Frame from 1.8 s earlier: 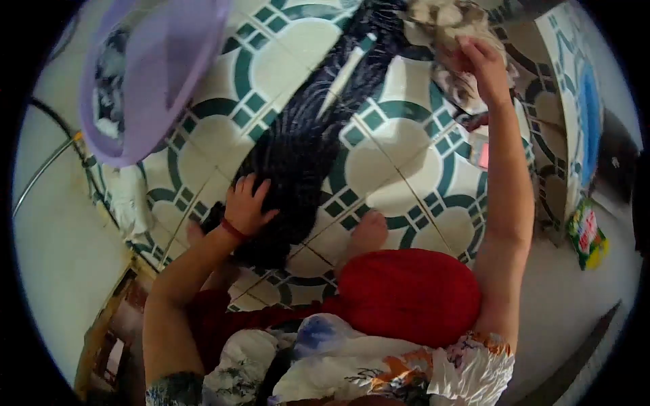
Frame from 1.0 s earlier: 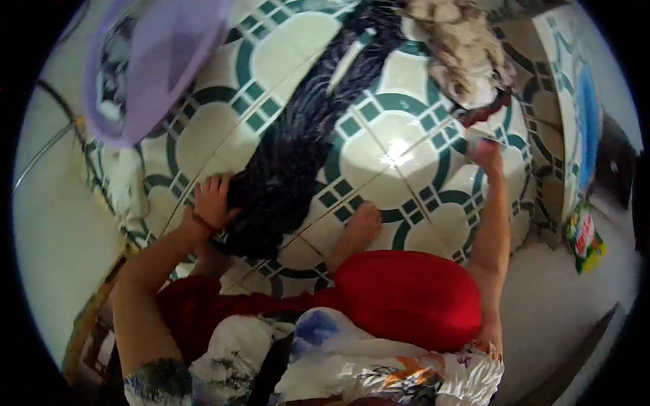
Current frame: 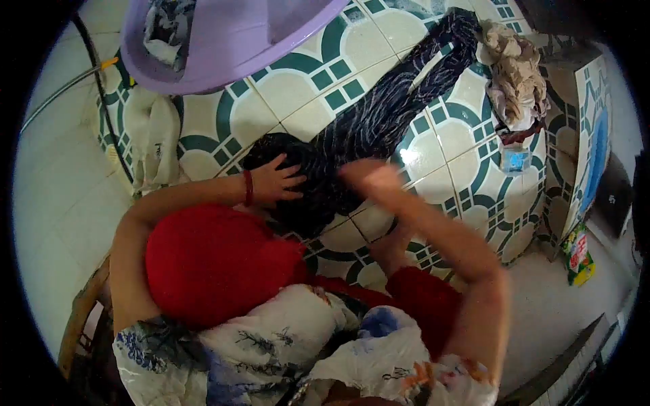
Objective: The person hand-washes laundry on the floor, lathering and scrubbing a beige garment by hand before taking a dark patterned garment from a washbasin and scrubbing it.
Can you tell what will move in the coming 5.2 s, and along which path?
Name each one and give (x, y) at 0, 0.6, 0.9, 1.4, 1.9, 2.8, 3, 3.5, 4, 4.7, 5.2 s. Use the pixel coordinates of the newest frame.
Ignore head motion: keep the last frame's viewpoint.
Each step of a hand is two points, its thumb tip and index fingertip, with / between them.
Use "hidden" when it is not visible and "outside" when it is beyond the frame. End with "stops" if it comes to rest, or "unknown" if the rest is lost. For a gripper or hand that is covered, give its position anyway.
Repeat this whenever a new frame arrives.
dark patterned trousers: (361, 127) (361, 109) (349, 120) (352, 109) (345, 109) (335, 126) (342, 120) (343, 104) (326, 107) (340, 109) (349, 103)
pink soap bar: hidden hidden hidden hidden (359, 106) hidden hidden (303, 117) (340, 93) (466, 132) (522, 161)
left hand: (278, 202)/(300, 194) (277, 185)/(278, 182) (265, 183)/(267, 180) (279, 178)/(280, 170) (299, 162)/(303, 159) (270, 179)/(265, 176) (303, 167)/(310, 157) (279, 167)/(296, 152) (283, 165)/(294, 153) (279, 165)/(291, 153) (321, 176)/(330, 157)
right hand: (355, 181)/(345, 173) (328, 135)/(329, 132) (407, 79)/(408, 76) (435, 85)/(435, 74) (349, 122)/(346, 105) (467, 102)/(471, 92) (434, 109)/(441, 100) (321, 108)/(324, 111) (346, 102)/(346, 97) (499, 121)/(508, 114) (451, 99)/(459, 88)

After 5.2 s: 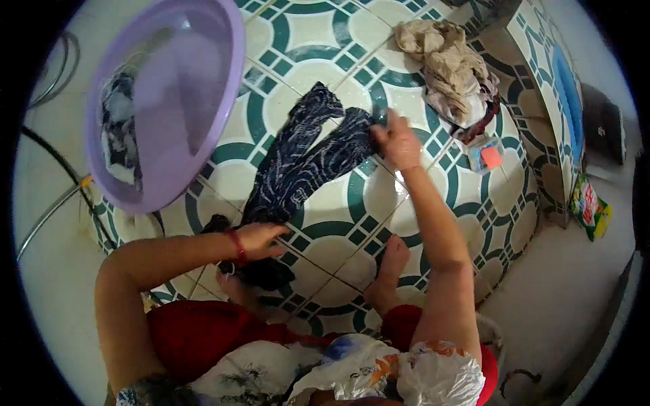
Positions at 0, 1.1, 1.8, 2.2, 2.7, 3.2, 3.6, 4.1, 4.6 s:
dark patterned trousers: (284, 178) (249, 196) (283, 179) (276, 205) (270, 223) (298, 180) (279, 170) (279, 165) (289, 180)
left hand: (281, 253)/(287, 231) (279, 144)/(287, 138) (283, 143)/(256, 129) (280, 161)/(291, 152) (258, 167)/(274, 163) (301, 158)/(285, 136) (296, 230)/(301, 198) (293, 222)/(295, 194) (287, 228)/(288, 204)
right hand: (384, 128)/(390, 113) (286, 125)/(289, 136) (351, 86)/(364, 85) (297, 110)/(296, 102) (257, 179)/(260, 173) (369, 62)/(377, 70) (324, 99)/(328, 99) (342, 75)/(357, 67) (329, 83)/(332, 77)

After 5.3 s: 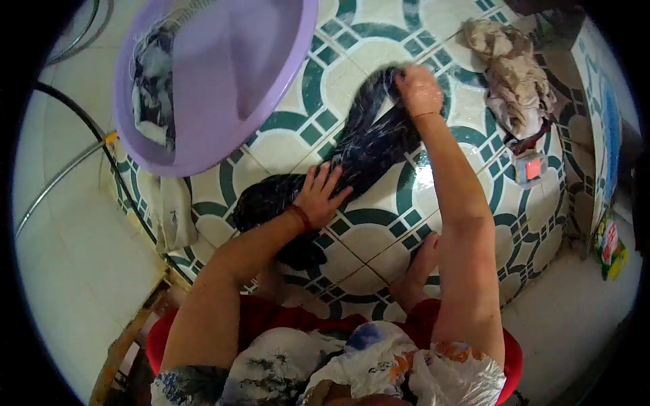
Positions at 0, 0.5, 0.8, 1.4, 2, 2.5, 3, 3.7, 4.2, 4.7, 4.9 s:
dark patterned trousers: (347, 162) (343, 161) (356, 165) (350, 166) (350, 147) (314, 179) (366, 145) (354, 161) (373, 160) (368, 154) (358, 157)
left hand: (337, 206)/(351, 187) (338, 207)/(351, 189) (337, 206)/(350, 187) (339, 212)/(354, 190) (342, 210)/(355, 188) (337, 208)/(349, 190) (362, 203)/(369, 176) (340, 224)/(350, 195) stops
right hand: (394, 83)/(398, 82) (366, 174)/(369, 170) (402, 113)/(404, 111) (366, 126)/(367, 127) (342, 142)/(341, 137) (349, 168)/(354, 155) (451, 43)/(457, 34) (384, 100)/(393, 100) (488, 59)/(490, 50) (427, 81)/(431, 75) (419, 94)/(420, 79)

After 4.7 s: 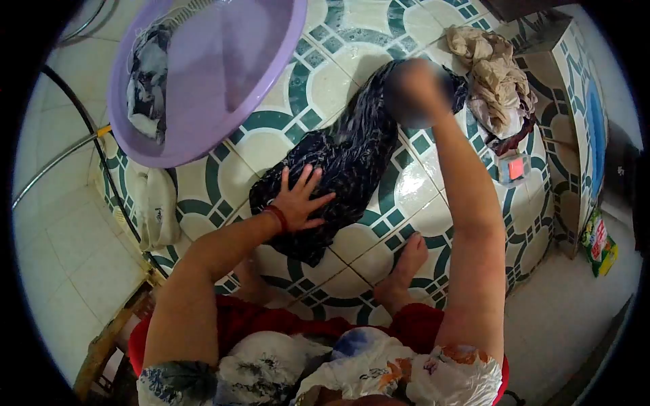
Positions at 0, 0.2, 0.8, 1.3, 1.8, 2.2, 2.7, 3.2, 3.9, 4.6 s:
dark patterned trousers: (350, 152) (340, 155) (307, 163) (332, 139) (307, 164) (310, 171) (323, 151) (316, 154) (358, 128) (337, 144)
left hand: (322, 222)/(332, 194) (321, 222)/(331, 194) (334, 221)/(347, 193) (341, 217)/(354, 185) (310, 250)/(321, 228) (317, 241)/(333, 217) (320, 239)/(335, 211) (327, 232)/(338, 201) (284, 186)/(290, 178) (324, 237)/(323, 233)
right hand: (408, 82)/(412, 77) (401, 94)/(401, 80) (334, 160)/(326, 150) (360, 97)/(371, 86) (310, 179)/(306, 171) (309, 136)/(314, 128) (355, 80)/(354, 63) (338, 123)/(337, 119) (460, 77)/(453, 83) (403, 89)/(416, 79)

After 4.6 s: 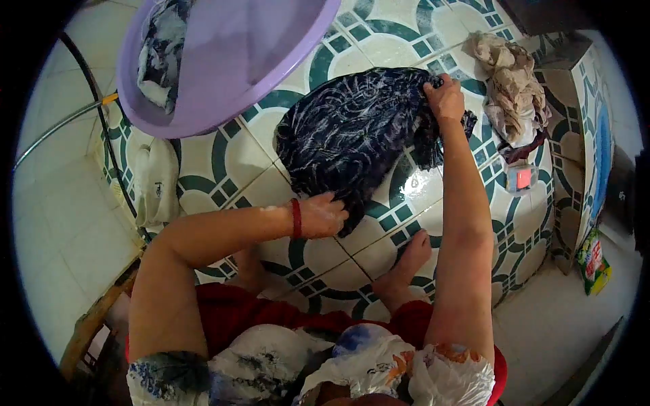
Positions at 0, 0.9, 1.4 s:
dark patterned trousers: (355, 132) (341, 127) (342, 130)
left hand: (332, 225)/(331, 221) (349, 219)/(370, 195) (352, 217)/(370, 193)
right hand: (426, 86)/(438, 77) (375, 76)/(378, 75) (324, 160)/(326, 158)

